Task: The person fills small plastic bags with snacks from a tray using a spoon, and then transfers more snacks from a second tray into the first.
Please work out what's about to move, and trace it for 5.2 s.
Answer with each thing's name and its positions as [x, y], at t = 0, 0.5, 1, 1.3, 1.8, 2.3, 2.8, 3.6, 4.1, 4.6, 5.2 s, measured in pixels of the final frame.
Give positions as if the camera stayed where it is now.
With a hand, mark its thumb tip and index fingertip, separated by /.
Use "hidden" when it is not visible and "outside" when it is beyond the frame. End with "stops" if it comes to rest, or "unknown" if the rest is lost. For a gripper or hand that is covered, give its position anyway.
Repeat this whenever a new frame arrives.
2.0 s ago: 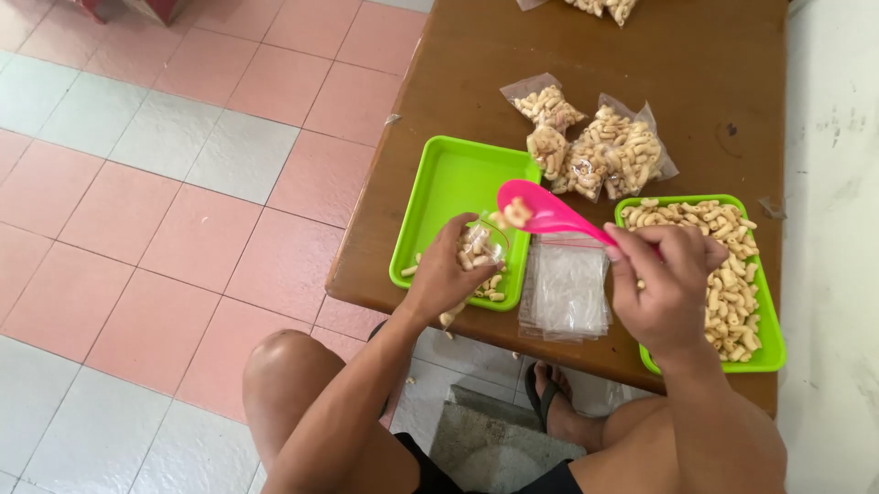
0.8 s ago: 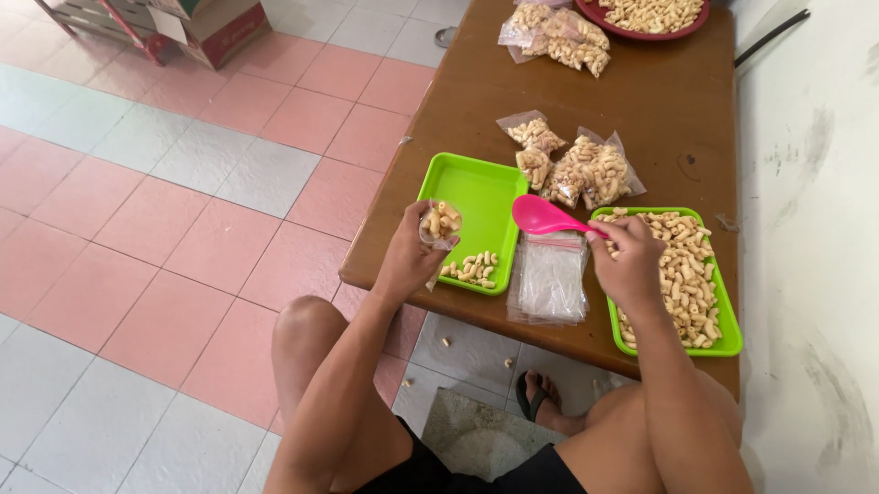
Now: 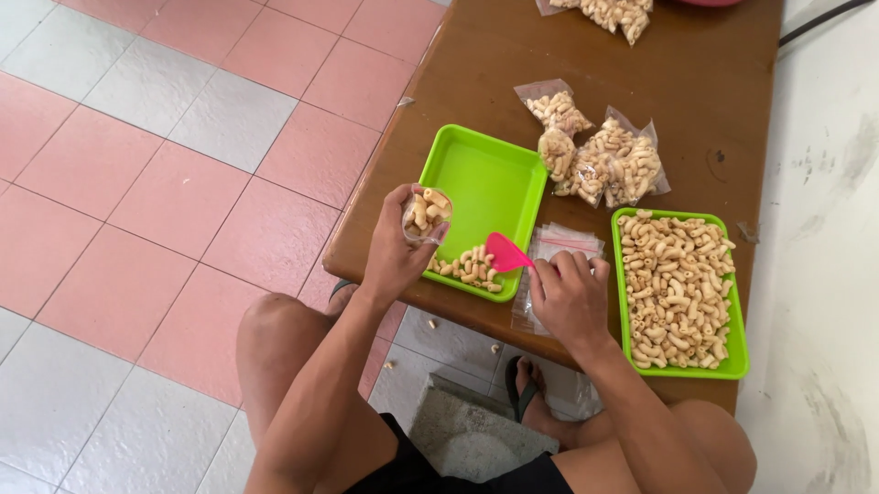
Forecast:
pink plastic spoon: [512, 255] [509, 239] [482, 254] [498, 241] [495, 261] [520, 227] [541, 213] [537, 230] [517, 254] [505, 266] [521, 230]
clear zip bag of snacks: [426, 220] [414, 219] [422, 215] [428, 214] [432, 214] [441, 216] [478, 230] [408, 214] [397, 214] [399, 212] [436, 216]
left hand: [453, 228]/[418, 186] [437, 229]/[406, 187] [446, 224]/[415, 182] [450, 223]/[419, 180] [454, 222]/[422, 180] [460, 226]/[430, 184] [502, 255]/[469, 202] [423, 217]/[393, 176] [407, 212]/[379, 170] [412, 209]/[384, 170] [468, 231]/[429, 184]
right hand: [532, 269]/[538, 267] [544, 257]/[541, 250] [527, 261]/[519, 254] [543, 250]/[535, 242] [541, 264]/[531, 259] [573, 241]/[564, 231] [598, 244]/[595, 231] [590, 242]/[583, 235] [546, 262]/[545, 258] [544, 263]/[539, 263] [575, 236]/[568, 229]

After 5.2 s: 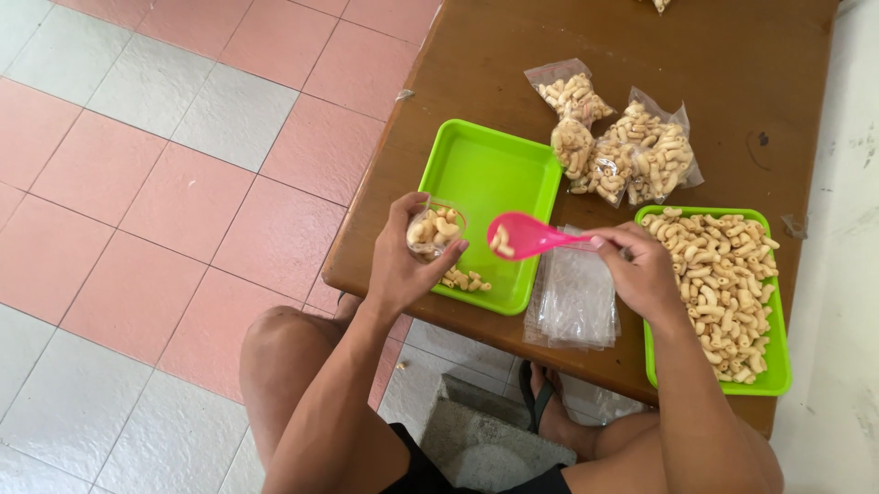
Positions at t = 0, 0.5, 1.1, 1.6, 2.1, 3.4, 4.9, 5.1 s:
pink plastic spoon: [533, 237] [536, 217] [531, 273] [498, 271] [510, 260] [505, 252] [528, 231] [543, 210]
clear zip bag of snacks: [435, 233] [458, 241] [405, 225] [404, 226] [406, 225] [411, 225] [435, 228] [457, 235]
left hand: [471, 249]/[426, 197] [489, 263]/[452, 204] [430, 230]/[390, 183] [430, 231]/[392, 184] [437, 230]/[398, 184] [442, 235]/[404, 189] [473, 248]/[431, 196] [488, 257]/[446, 200]
right hand: [593, 244]/[585, 237] [598, 255]/[595, 244] [570, 270]/[570, 270] [542, 268]/[538, 267] [562, 262]/[556, 256] [548, 257]/[541, 251] [590, 239]/[581, 232] [616, 234]/[606, 221]

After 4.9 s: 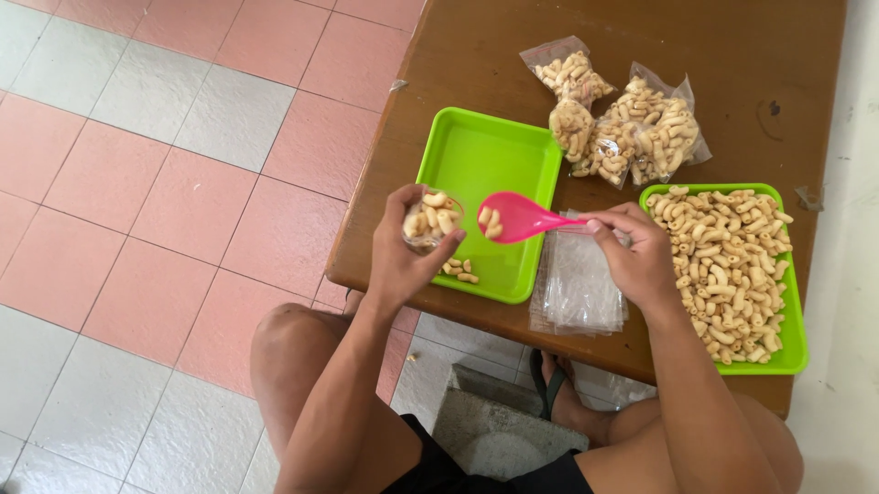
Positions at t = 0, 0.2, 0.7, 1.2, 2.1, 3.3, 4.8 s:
pink plastic spoon: [527, 220] [540, 198] [556, 193] [519, 216] [512, 212] stops
clear zip bag of snacks: [431, 222] [454, 228] [453, 233] [405, 226] [493, 259] [517, 292] [506, 285]
left hand: [470, 240]/[426, 190] [487, 249]/[442, 192] [492, 256]/[445, 198] [428, 225]/[390, 177] [522, 303]/[482, 225] [504, 265]/[506, 269] [505, 283]/[500, 264]
right hand: [591, 225]/[581, 218] [615, 219]/[605, 206] [624, 229]/[618, 214] [567, 227]/[560, 218] [487, 298]/[504, 236] [513, 273]/[507, 281] [515, 284]/[511, 266]

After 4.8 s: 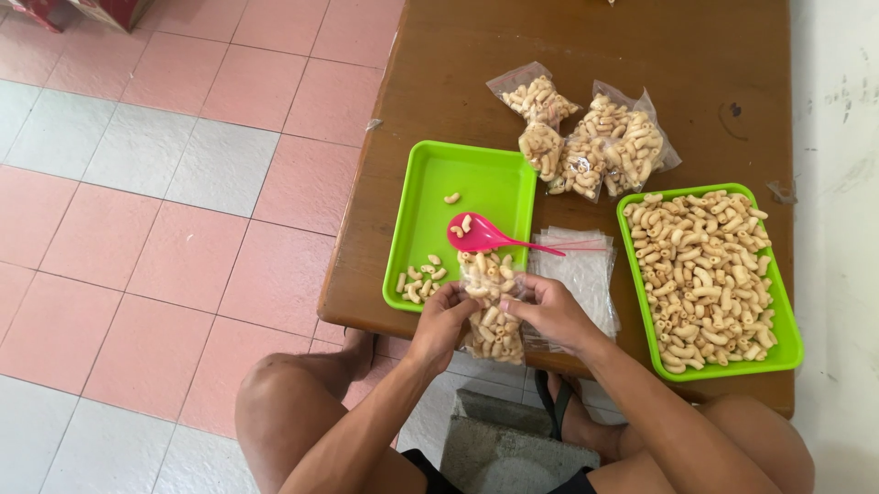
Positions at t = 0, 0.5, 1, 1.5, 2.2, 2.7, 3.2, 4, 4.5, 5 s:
clear zip bag of snacks: [492, 309] [502, 318] [506, 323] [507, 325] [493, 300] [489, 283] [494, 301] [489, 308] [486, 327] [487, 326]
left hand: [490, 308]/[484, 289] [499, 313]/[494, 292] [485, 289]/[490, 290] [482, 284]/[489, 289] [453, 271]/[463, 279] [480, 283]/[476, 259] [479, 293]/[485, 281] [482, 300]/[483, 281] [483, 292]/[481, 294] [485, 292]/[486, 292]
right hand: [500, 308]/[495, 289] [500, 309]/[498, 302] [492, 297]/[489, 295] [487, 289]/[490, 301] [485, 301]/[488, 286] [493, 289]/[492, 272] [494, 293]/[498, 289] [482, 308]/[480, 300] [484, 302]/[480, 303] [487, 302]/[485, 310]

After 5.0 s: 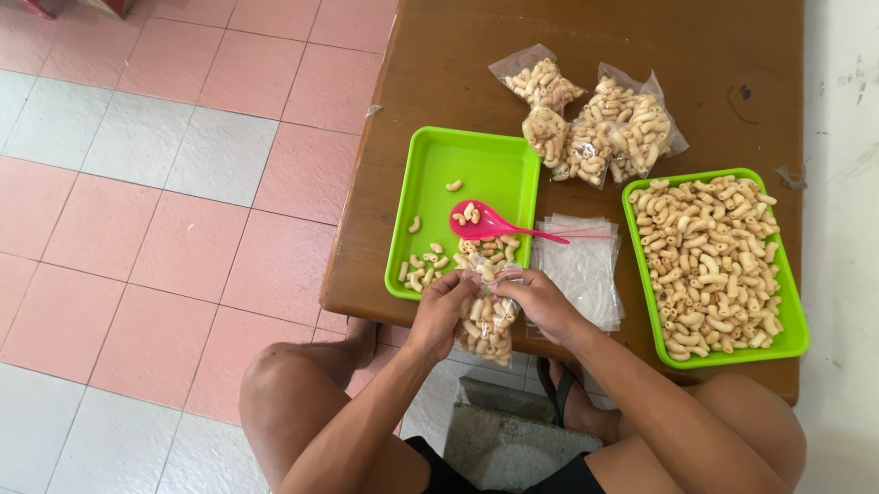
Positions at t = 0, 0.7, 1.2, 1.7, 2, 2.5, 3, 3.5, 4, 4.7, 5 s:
clear zip bag of snacks: [489, 316] [481, 300] [488, 286] [492, 286] [493, 285] [494, 285] [502, 288] [514, 295] [508, 329] [507, 318] [518, 310]
left hand: [487, 281]/[488, 281] [460, 260]/[475, 264] [459, 255]/[475, 256] [459, 251]/[470, 259] [458, 250]/[467, 259] [459, 250]/[466, 257] [463, 256]/[469, 263] [462, 272]/[485, 275] [493, 300]/[500, 301] [497, 292]/[503, 300] [503, 292]/[505, 304]
right hand: [489, 291]/[487, 300] [492, 275]/[487, 271] [512, 264]/[509, 259] [519, 256]/[515, 256] [523, 253]/[518, 252] [526, 249]/[523, 241] [534, 246]/[530, 242] [529, 254]/[524, 253] [495, 287]/[495, 291] [501, 278]/[503, 281] [513, 266]/[515, 269]

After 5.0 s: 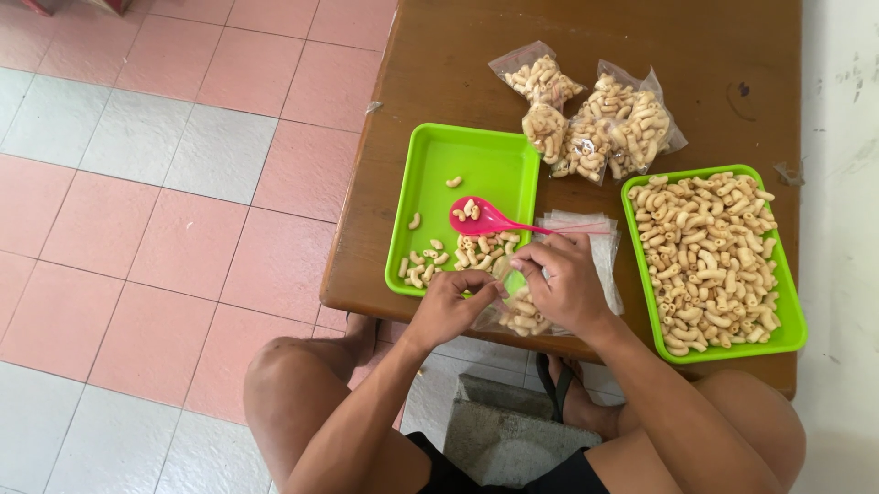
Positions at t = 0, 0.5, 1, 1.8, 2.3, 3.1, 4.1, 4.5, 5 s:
pink plastic spoon: [494, 221] [494, 221] [494, 221] [494, 221] [494, 221] [494, 221] [492, 222] [494, 229] [566, 183]
clear zip bag of snacks: [519, 305] [537, 283] [653, 214] [636, 168] [651, 123] stops
small filled snack bag: [544, 130] [544, 130] [544, 130] [544, 130] [544, 130] [551, 112] [542, 114] stops
left hand: [503, 287]/[506, 299] [499, 294]/[499, 311] [468, 281]/[479, 297] [482, 273]/[493, 284] [445, 277]/[460, 256] [446, 269]/[455, 253] [406, 264]/[381, 239] [402, 255]/[391, 248] [409, 248]/[399, 251]
right hand: [514, 261]/[516, 264] [542, 239]/[542, 242] [702, 179]/[702, 182] [707, 193]/[700, 186] [614, 215]/[615, 197] [537, 157]/[546, 134] [545, 250]/[530, 227] [535, 247]/[536, 249] [617, 230]/[613, 226]

